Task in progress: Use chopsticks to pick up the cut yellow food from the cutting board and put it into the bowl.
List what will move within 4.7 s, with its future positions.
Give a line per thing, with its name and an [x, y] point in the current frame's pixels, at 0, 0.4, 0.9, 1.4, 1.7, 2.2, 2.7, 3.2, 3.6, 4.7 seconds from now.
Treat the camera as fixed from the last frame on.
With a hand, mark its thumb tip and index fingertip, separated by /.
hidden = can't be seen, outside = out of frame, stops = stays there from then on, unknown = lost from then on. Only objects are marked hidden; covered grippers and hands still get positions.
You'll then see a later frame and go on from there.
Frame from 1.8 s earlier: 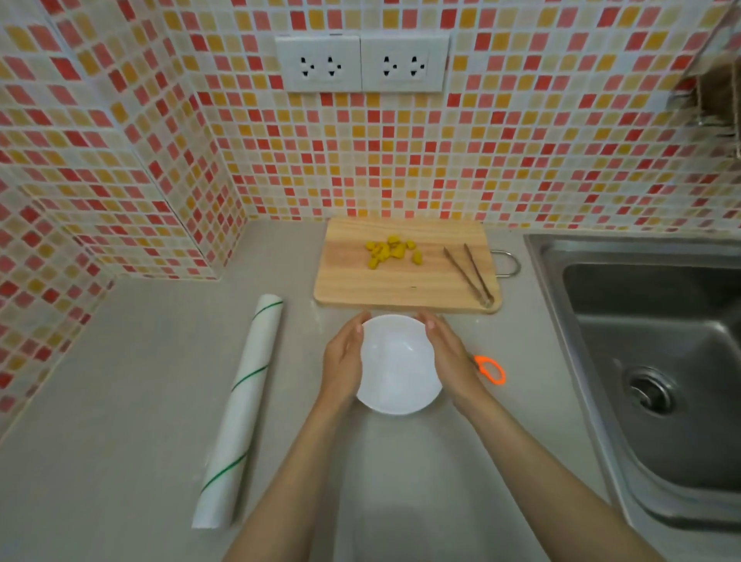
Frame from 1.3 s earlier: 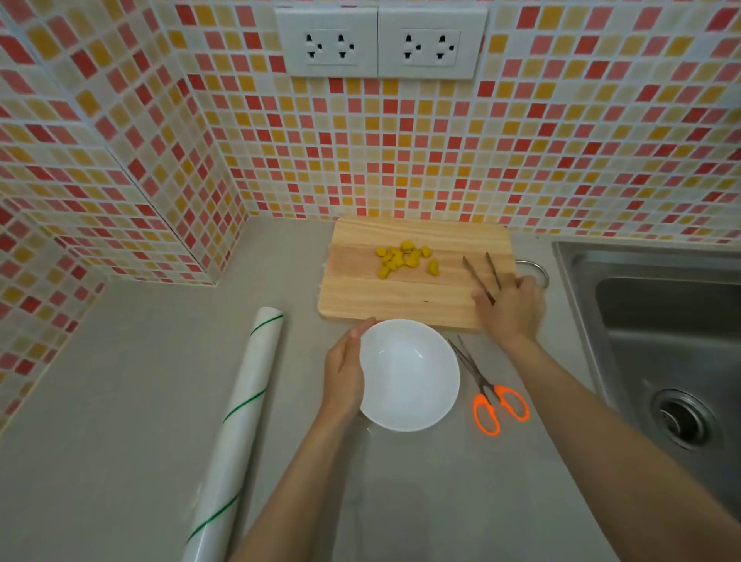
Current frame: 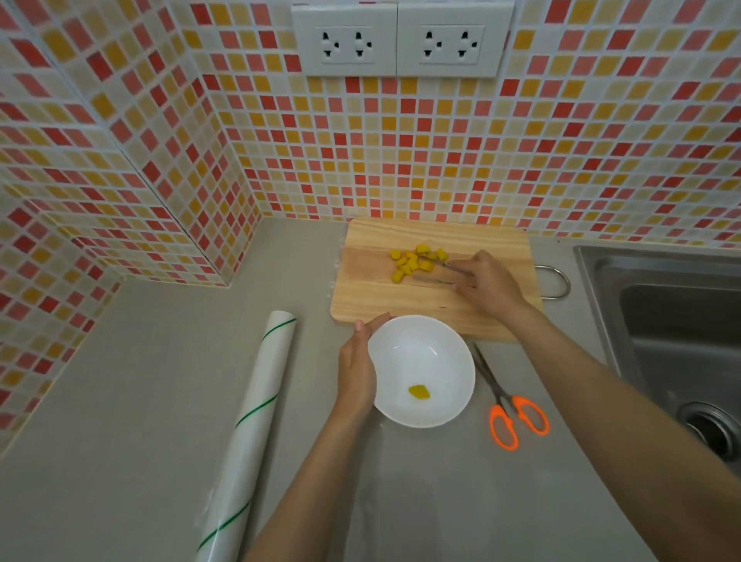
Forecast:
metal tongs: [449, 272] [443, 270] [451, 329] [450, 263] [454, 269] [462, 336] [449, 256] [458, 278] [433, 357] [441, 286]
right hand: [453, 283]/[449, 261] [451, 275]/[444, 261] [461, 340]/[441, 309] [456, 275]/[455, 255] [462, 276]/[451, 263] [472, 350]/[457, 315] [456, 266]/[451, 250] [465, 288]/[458, 270] [444, 357]/[420, 330] [448, 293]/[438, 277]

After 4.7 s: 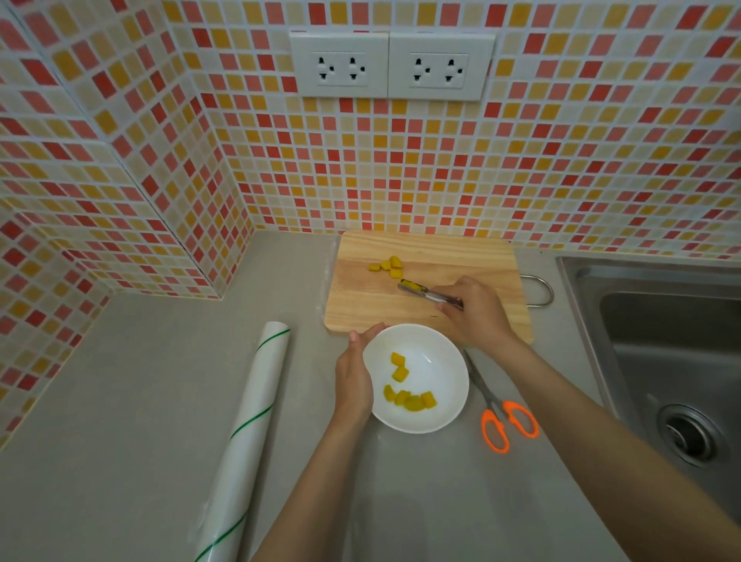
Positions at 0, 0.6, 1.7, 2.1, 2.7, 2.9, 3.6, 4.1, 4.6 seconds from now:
metal tongs: [433, 295] [463, 318] [449, 313] [466, 337] [405, 273] [413, 281] [458, 363] [407, 283] [392, 279]
yellow food piece: hidden [397, 266] [418, 295] [414, 357] stops
yellow food piece: [386, 265] [386, 265] [386, 265] [386, 265] [386, 265] [390, 271] [427, 373] stops
right hand: [439, 302]/[430, 287] [465, 330]/[457, 299] [456, 322]/[446, 304] [471, 346]/[461, 313] [418, 276]/[409, 265] [422, 284]/[415, 275] [466, 365]/[452, 340] [412, 297]/[413, 277] [405, 280]/[396, 275]

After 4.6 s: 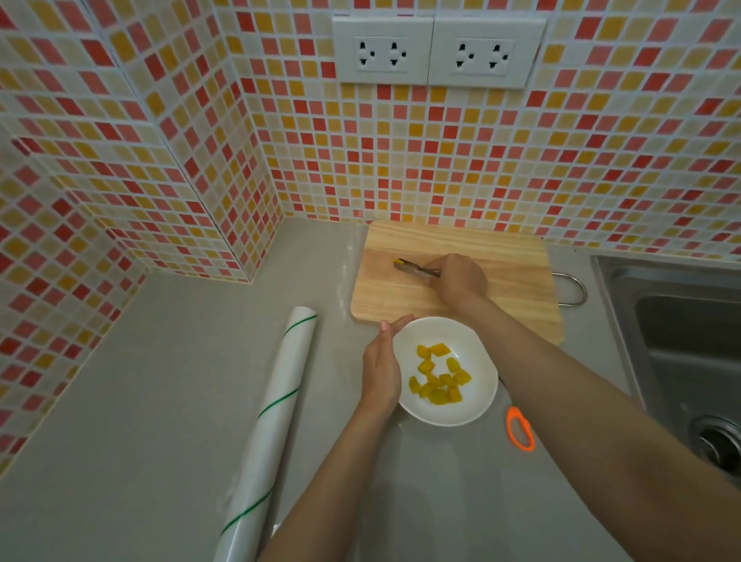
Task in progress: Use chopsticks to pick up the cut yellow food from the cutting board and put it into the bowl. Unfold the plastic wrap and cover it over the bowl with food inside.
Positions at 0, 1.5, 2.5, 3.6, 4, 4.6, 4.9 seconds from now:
white bowl: [445, 371] [449, 378] [452, 395] stops
metal tongs: [421, 270] [513, 301] [532, 322] stops
plastic wrap roll with green stripes: [269, 429] [269, 429] [277, 423] [345, 395] [384, 370] [370, 369] [386, 379]
yellow food piece: [398, 263] [439, 358] hidden hidden hidden hidden hidden
left hand: [383, 321]/[416, 318] [377, 318]/[415, 318] [237, 379]/[253, 379] [331, 359]/[353, 360] [362, 329]/[385, 332] [358, 327]/[376, 331] [387, 327]/[407, 342]
right hand: [433, 273]/[424, 267] [511, 315]/[522, 297] [278, 437]/[268, 418] [343, 346]/[326, 356] [401, 305]/[395, 308] [425, 303]/[418, 314] [448, 301]/[443, 304]

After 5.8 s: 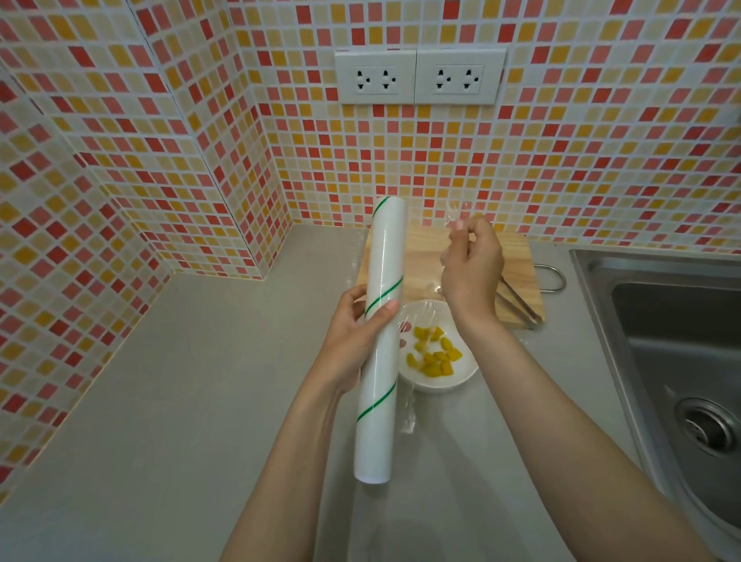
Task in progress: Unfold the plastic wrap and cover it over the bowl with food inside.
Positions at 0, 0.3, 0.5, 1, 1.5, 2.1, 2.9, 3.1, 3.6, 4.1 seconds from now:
plastic wrap roll with green stripes: [381, 338] [393, 350] [389, 351] [361, 340] [362, 346] [375, 356] [376, 356] [381, 348] [379, 350] [384, 346]
left hand: [396, 301]/[382, 287] [409, 295]/[421, 304] [406, 297]/[428, 306] [369, 280]/[384, 287] [384, 288]/[395, 295] [381, 293]/[406, 289] [390, 301]/[402, 298] [404, 303]/[398, 292] [401, 298]/[395, 293] [408, 292]/[400, 299]
right hand: [463, 218]/[448, 231] [466, 234]/[452, 253] [448, 280]/[422, 304] [399, 383]/[407, 404] [401, 290]/[385, 308] [409, 292]/[408, 301] [433, 231]/[427, 244] [442, 234]/[429, 252] [430, 280]/[419, 295] [458, 271]/[441, 282]

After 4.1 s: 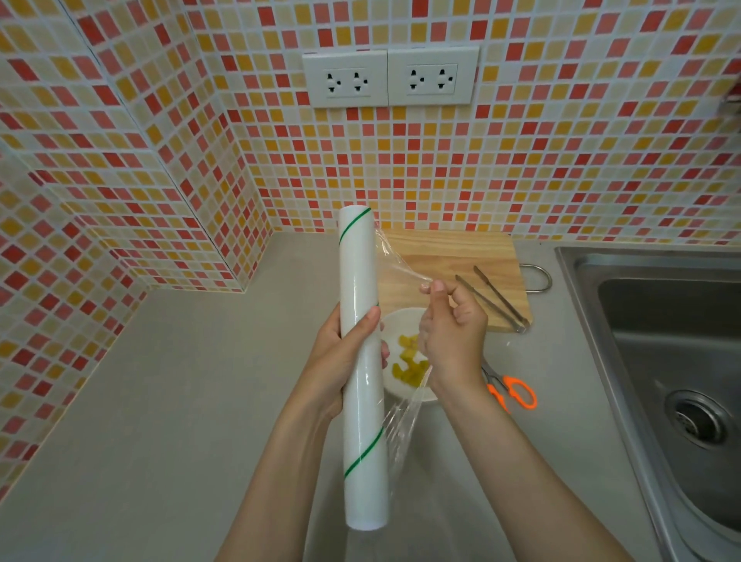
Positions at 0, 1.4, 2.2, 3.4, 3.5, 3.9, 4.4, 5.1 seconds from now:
plastic wrap roll with green stripes: [362, 365] [350, 368] [354, 377] stops
left hand: [385, 308]/[378, 314] [356, 310]/[338, 280] [365, 324]/[347, 296] stops
right hand: [437, 281]/[420, 294] [487, 308]/[473, 309] [457, 337]/[445, 327] [475, 303]/[463, 302] [464, 299]/[446, 290] [461, 298]/[420, 311] [509, 335]/[496, 314] [430, 350]/[463, 288]

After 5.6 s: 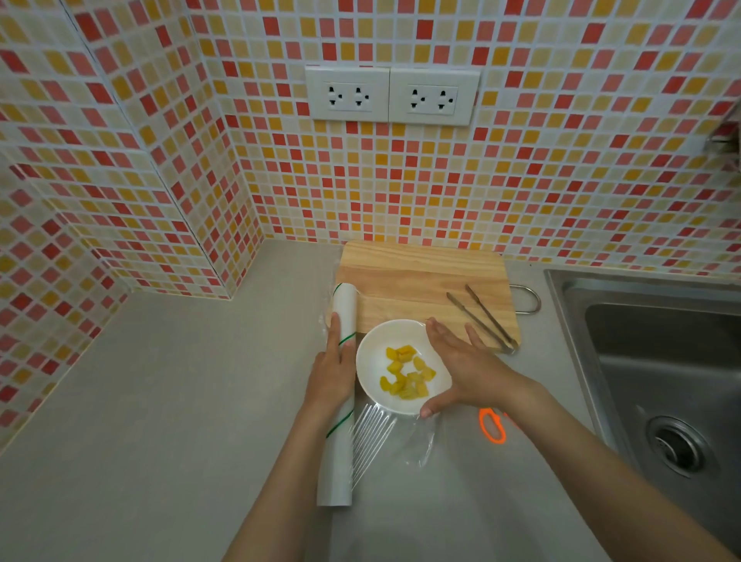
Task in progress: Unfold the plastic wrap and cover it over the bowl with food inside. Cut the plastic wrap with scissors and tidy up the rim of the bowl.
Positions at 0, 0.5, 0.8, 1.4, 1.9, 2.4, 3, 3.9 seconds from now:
plastic wrap roll with green stripes: [340, 392] [324, 392] [315, 389] [317, 387] [318, 388] [316, 387] [318, 392] [302, 393]
orange-handled scissors: [491, 415] [491, 415] [491, 415] [490, 401] [510, 404] [383, 524] [357, 481] [326, 471]
left hand: [348, 340]/[333, 310] [341, 353]/[298, 327] [326, 345]/[315, 331] [321, 344]/[314, 330] [320, 344]/[314, 334] [319, 346]/[317, 338] [317, 348]/[317, 343] [301, 350]/[305, 348]
right hand: [415, 412]/[428, 316] [418, 412]/[426, 315] [419, 412]/[426, 315] [493, 413]/[504, 407] [512, 423]/[505, 398] [368, 532]/[379, 535] [337, 474]/[355, 483] [305, 462]/[328, 480]

